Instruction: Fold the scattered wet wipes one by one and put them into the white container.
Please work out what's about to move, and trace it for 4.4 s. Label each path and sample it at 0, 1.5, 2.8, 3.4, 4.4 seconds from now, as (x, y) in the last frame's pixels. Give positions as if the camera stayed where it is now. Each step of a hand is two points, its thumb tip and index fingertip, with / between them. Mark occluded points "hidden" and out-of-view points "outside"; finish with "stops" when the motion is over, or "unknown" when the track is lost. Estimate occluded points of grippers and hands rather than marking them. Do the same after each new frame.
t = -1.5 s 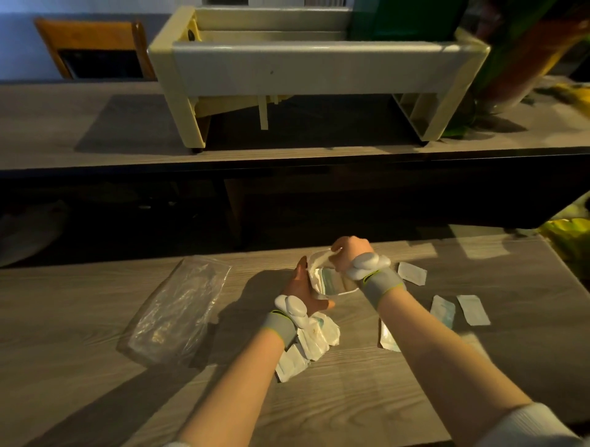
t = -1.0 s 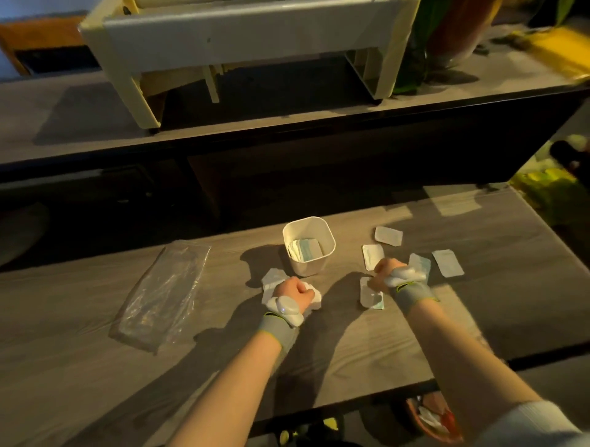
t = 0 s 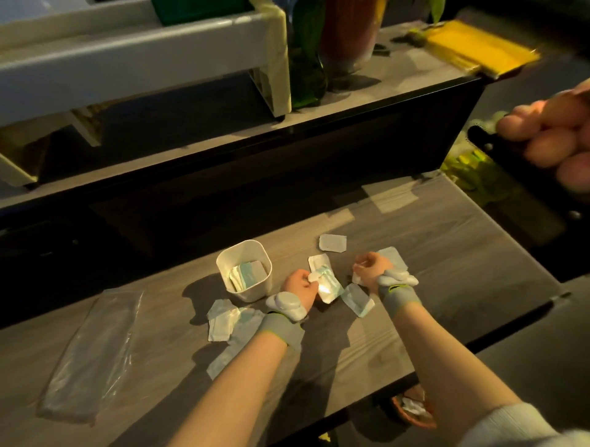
white and teal wet wipe: (328, 286) (314, 291) (324, 276) (325, 269) (300, 267)
white and teal wet wipe: (360, 276) (346, 284) hidden hidden hidden
white wet wipe: (393, 258) (393, 258) (385, 256) (339, 260) hidden
left hand: (314, 284)/(314, 283) (301, 292)/(302, 287) (311, 266)/(312, 269) (314, 257)/(317, 260) (291, 259)/(290, 258)
right hand: (351, 266)/(352, 265) (343, 288)/(355, 281) (386, 261)/(402, 256) (342, 262)/(338, 253) (321, 270)/(330, 264)

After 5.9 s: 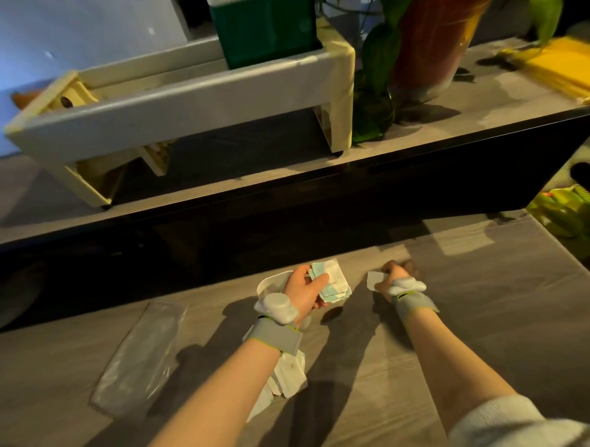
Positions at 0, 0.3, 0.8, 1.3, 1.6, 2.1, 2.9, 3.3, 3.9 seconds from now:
white plastic container: (274, 287) (274, 287) (274, 287) (274, 287) (274, 287) (277, 306) (263, 302) (253, 309) (249, 335)
white and teal wet wipe: (331, 281) (325, 278) (290, 294) (268, 299) (269, 296) (287, 296) (279, 304) (278, 306) (284, 305)
white wet wipe: (376, 280) (377, 281) (302, 280) hidden hidden hidden hidden hidden hidden
left hand: (324, 274)/(321, 270) (318, 271)/(316, 270) (281, 285)/(280, 285) (259, 296)/(259, 297) (261, 290)/(260, 284) (284, 340)/(253, 286) (285, 331)/(270, 292) (285, 334)/(261, 293) (240, 352)/(239, 345)
right hand: (373, 285)/(384, 269) (370, 273)/(378, 272) (310, 279)/(301, 284) (279, 281)/(262, 276) (263, 294)/(265, 279) (284, 289)/(294, 274) (282, 292)/(290, 282) (291, 285)/(292, 295) (267, 355)/(266, 355)

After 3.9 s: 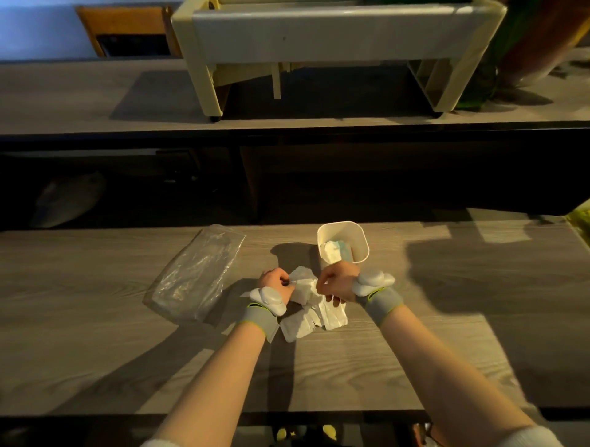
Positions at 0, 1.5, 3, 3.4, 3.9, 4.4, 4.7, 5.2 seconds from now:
white and teal wet wipe: (300, 288) (254, 286) (282, 240) (285, 243) (256, 259) (244, 273) (245, 275) (251, 273)
white wet wipe: hidden (296, 278) (296, 278) (296, 278) (296, 278) (287, 274) (290, 282) (283, 259)
left hand: (290, 285)/(287, 280) (245, 281)/(250, 276) (283, 229)/(283, 231) (279, 236)/(282, 237) (252, 261)/(253, 254) (240, 273)/(243, 266) (241, 276)/(242, 271) (248, 274)/(252, 269)
right hand: (321, 288)/(319, 289) (299, 288)/(310, 285) (308, 231)/(313, 225) (307, 233)/(299, 234) (301, 255)/(297, 251) (296, 278)/(298, 270) (301, 271)/(303, 266) (282, 256)/(286, 254)

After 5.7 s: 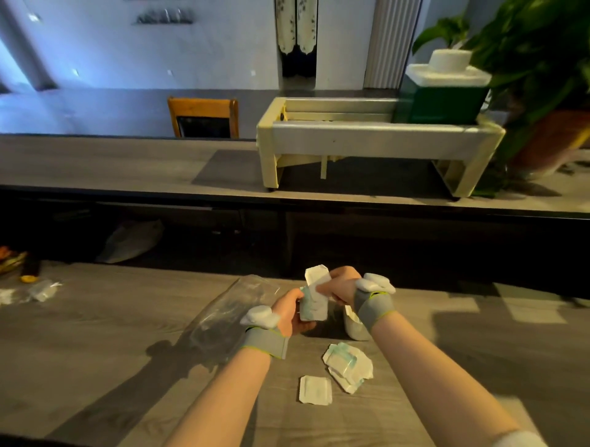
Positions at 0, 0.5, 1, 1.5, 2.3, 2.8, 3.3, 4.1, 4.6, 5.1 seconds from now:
white plastic container: (355, 323) (355, 323) (355, 323) (355, 323) (355, 323) (355, 323) (355, 323) (355, 323) (355, 323) (366, 306)
white and teal wet wipe: (312, 306) (315, 290) (300, 312) (292, 339) (307, 307) (301, 335) (305, 346) (316, 305) (343, 284) (363, 302)
left hand: (304, 298)/(312, 302) (307, 289)/(317, 290) (296, 314)/(300, 310) (288, 340)/(289, 333) (303, 296)/(307, 295) (297, 331)/(295, 325) (302, 340)/(300, 337) (312, 300)/(316, 298) (341, 284)/(342, 278) (366, 324)/(339, 283)
right hand: (315, 289)/(317, 287) (329, 283)/(316, 280) (336, 307)/(325, 305) (341, 354)/(343, 347) (304, 306)/(322, 308) (336, 350)/(340, 359) (346, 363)/(356, 346) (319, 305)/(325, 296) (348, 286)/(352, 274) (366, 297)/(377, 286)

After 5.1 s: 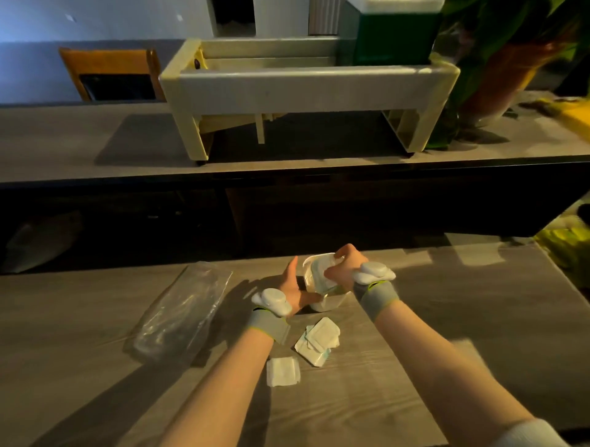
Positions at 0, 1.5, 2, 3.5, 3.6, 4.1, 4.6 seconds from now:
white wet wipe: (283, 371) (283, 371) (289, 369) (283, 326) (282, 329) (278, 334) (272, 307)
white and teal wet wipe: (324, 334) (324, 334) (315, 337) (320, 339) (318, 336) (320, 338) (280, 300)
left hand: (327, 299)/(296, 259) (310, 312)/(290, 278) (285, 377)/(285, 355) (274, 325)/(276, 317) (272, 327)/(275, 319) (270, 330)/(270, 322) (260, 303)/(260, 296)
right hand: (324, 270)/(335, 256) (326, 277)/(334, 282) (333, 347)/(317, 317) (327, 322)/(325, 327) (325, 330)/(325, 320) (324, 336)/(325, 329) (285, 306)/(286, 304)

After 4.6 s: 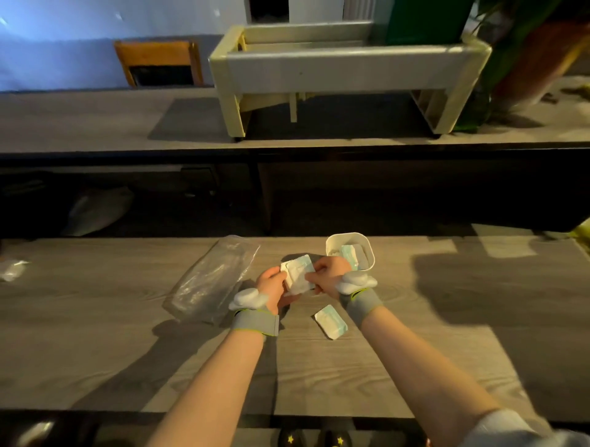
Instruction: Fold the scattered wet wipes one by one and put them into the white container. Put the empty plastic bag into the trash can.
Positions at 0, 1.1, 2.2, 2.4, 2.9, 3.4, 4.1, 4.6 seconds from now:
white plastic container: (351, 253) (351, 253) (351, 253) (351, 253) (351, 253) (344, 260) (343, 259) (293, 231)
white wet wipe: (295, 277) (282, 283) (353, 249) (354, 248) (355, 249) (350, 253) hidden hidden
white and teal wet wipe: (331, 322) (311, 292) hidden hidden hidden hidden hidden hidden
left hand: (284, 273)/(284, 268) (278, 285)/(277, 278) (354, 243)/(344, 249) (355, 239)/(346, 251) (355, 243)/(354, 247) (270, 235)/(271, 237) (255, 264)/(251, 258) (274, 230)/(278, 226)
right hand: (307, 276)/(308, 274) (313, 297)/(323, 300) (377, 248)/(381, 251) (373, 248)/(375, 249) (369, 248)/(369, 251) (363, 236)/(366, 235) (361, 258)/(368, 257) (314, 211)/(316, 208)

